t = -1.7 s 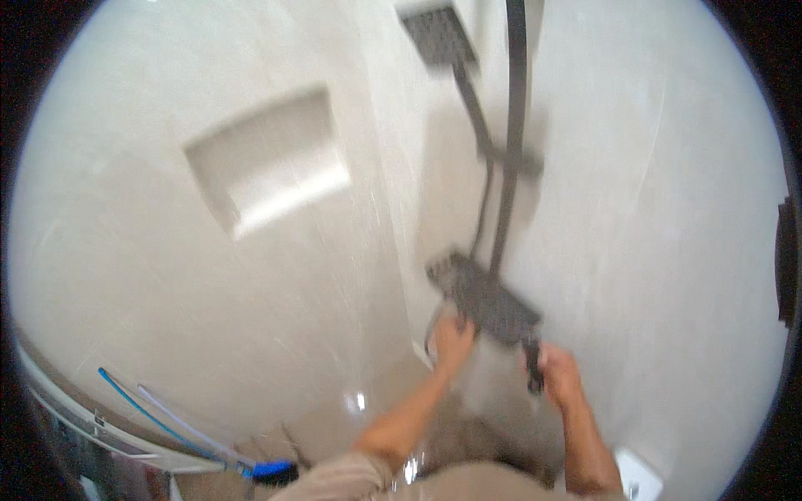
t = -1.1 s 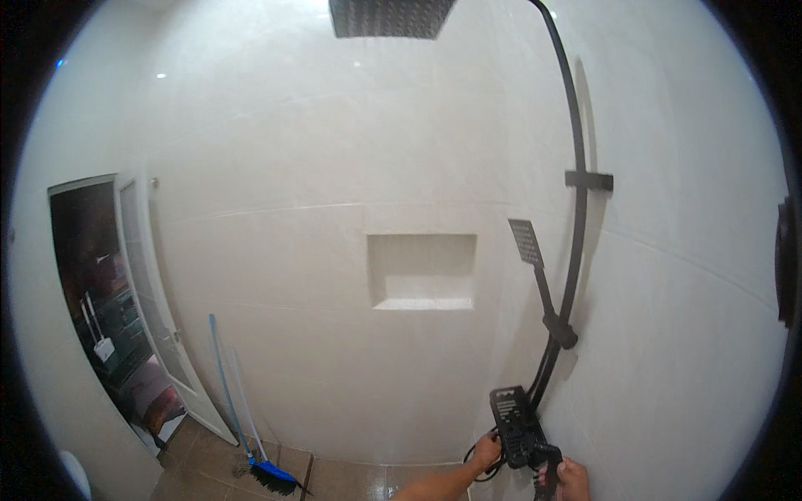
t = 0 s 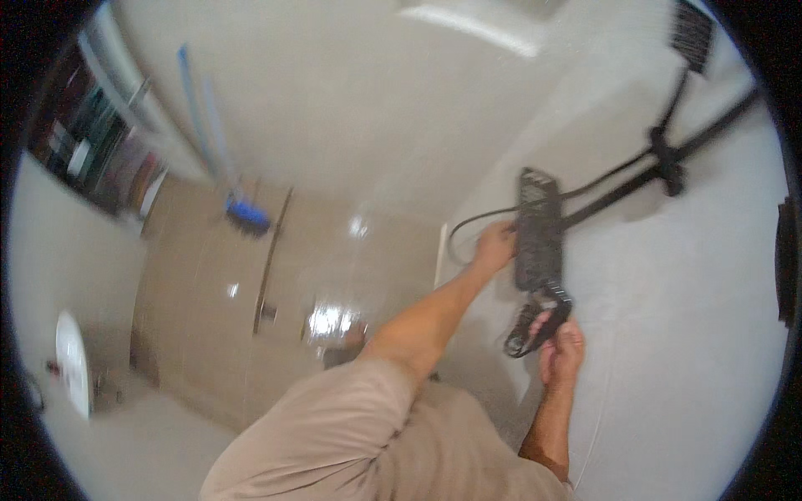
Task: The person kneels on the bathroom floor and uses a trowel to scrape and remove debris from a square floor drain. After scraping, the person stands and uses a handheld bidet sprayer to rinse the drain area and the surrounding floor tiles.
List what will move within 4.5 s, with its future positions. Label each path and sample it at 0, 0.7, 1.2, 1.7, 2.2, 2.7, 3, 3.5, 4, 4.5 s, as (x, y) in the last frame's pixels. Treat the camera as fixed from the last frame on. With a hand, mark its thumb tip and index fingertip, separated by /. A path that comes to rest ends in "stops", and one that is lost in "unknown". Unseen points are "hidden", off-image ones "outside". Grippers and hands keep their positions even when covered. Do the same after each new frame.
black handheld bidet sprayer: (553, 321) (540, 317) (543, 322) (533, 326) (540, 330) (539, 329) (540, 328) (541, 331) (540, 327) (534, 310)
left hand: (514, 232)/(513, 226) (505, 238)/(500, 234) (502, 237)/(498, 233) (481, 228)/(484, 221) (493, 239)/(494, 229) (488, 234)/(487, 226) (492, 238)/(493, 235) (482, 243)/(483, 241) (492, 233)/(491, 241) (494, 241)/(493, 245)
right hand: (568, 321)/(554, 311) (549, 321)/(538, 308) (552, 320)/(543, 306) (554, 321)/(533, 315) (562, 327)/(541, 320) (559, 324)/(538, 318) (561, 326)/(540, 321) (560, 326)/(540, 321) (560, 323)/(540, 318) (543, 313)/(533, 301)

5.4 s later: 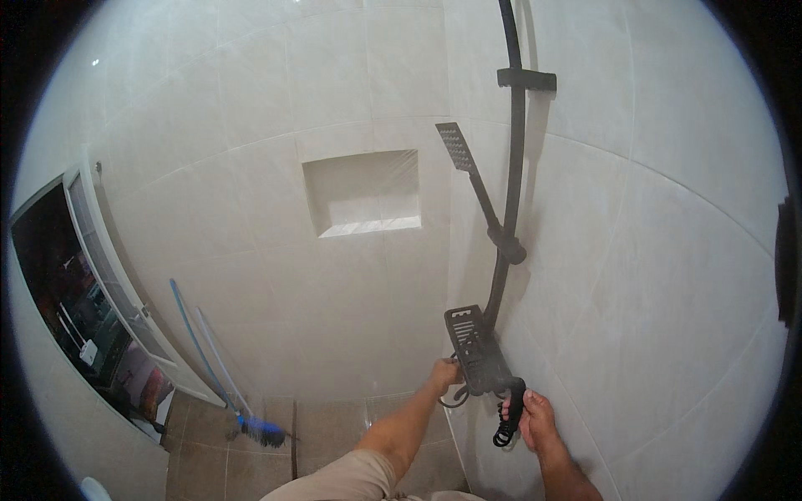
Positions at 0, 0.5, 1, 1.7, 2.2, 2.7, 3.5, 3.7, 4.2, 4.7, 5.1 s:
left hand: (463, 364)/(465, 367) (465, 366)/(467, 361) (463, 363)/(467, 361) (479, 359)/(478, 361) (460, 371)/(458, 369) (459, 357)/(464, 365) (464, 358)/(469, 367) (457, 359)/(463, 369) (462, 365)/(465, 367) stops

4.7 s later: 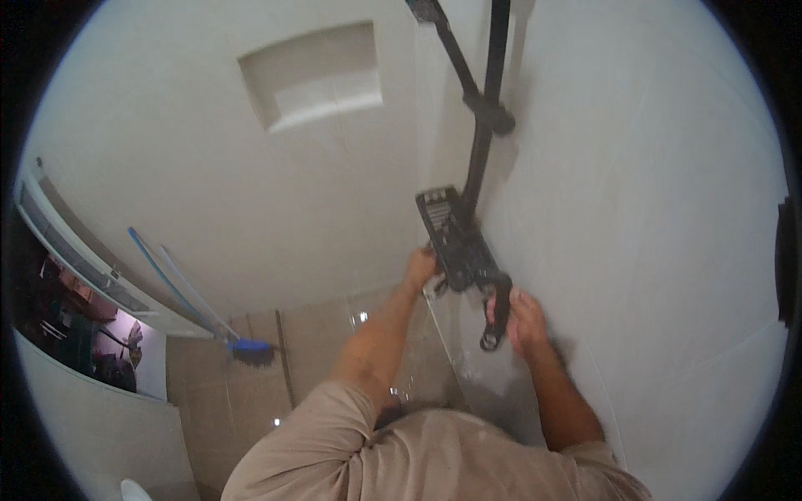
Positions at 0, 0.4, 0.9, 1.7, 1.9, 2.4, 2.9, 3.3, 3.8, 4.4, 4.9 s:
black handheld bidet sprayer: (501, 303) (518, 304) (528, 305) (531, 307) (531, 304) (521, 310) (527, 318) (524, 324) (536, 325) (500, 348) (477, 345)
left hand: (447, 260)/(446, 263) (455, 261)/(453, 268) (463, 261)/(461, 272) (466, 256)/(472, 266) (462, 252)/(467, 260) (466, 274)/(466, 276) (463, 281)/(461, 278) (467, 280)/(466, 280) (474, 274)/(479, 276) (345, 449)/(338, 442) (321, 443)/(324, 446)
right hand: (523, 293)/(506, 299) (532, 292)/(513, 301) (539, 293)/(521, 303) (544, 297)/(528, 304) (541, 292)/(525, 301) (528, 301)/(520, 304) (538, 302)/(525, 311) (536, 307)/(521, 314) (551, 312)/(533, 317) (507, 357)/(499, 348) (482, 357)/(477, 344)

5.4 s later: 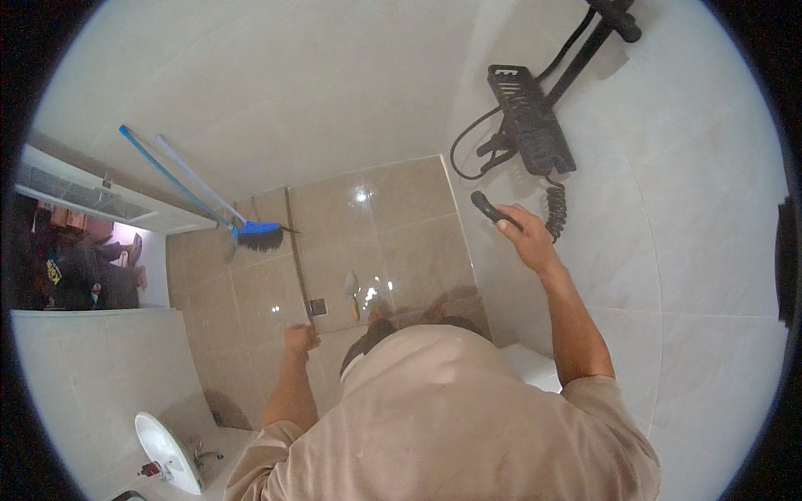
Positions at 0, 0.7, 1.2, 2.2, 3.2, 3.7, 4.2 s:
black handheld bidet sprayer: (494, 214) (479, 224) (466, 201) (465, 186) (468, 185) (473, 184) (494, 183)
left hand: (309, 323)/(312, 327) (305, 339)/(308, 341) (301, 346)/(304, 348) (297, 344)/(301, 347) (298, 339)/(302, 343) (293, 328)/(296, 333) (309, 312)/(310, 314)
right hand: (500, 226)/(497, 210) (484, 235)/(483, 222) (475, 213)/(474, 202) (469, 190)/(465, 183) (473, 191)/(469, 183) (479, 197)/(478, 186) (503, 201)/(503, 190)

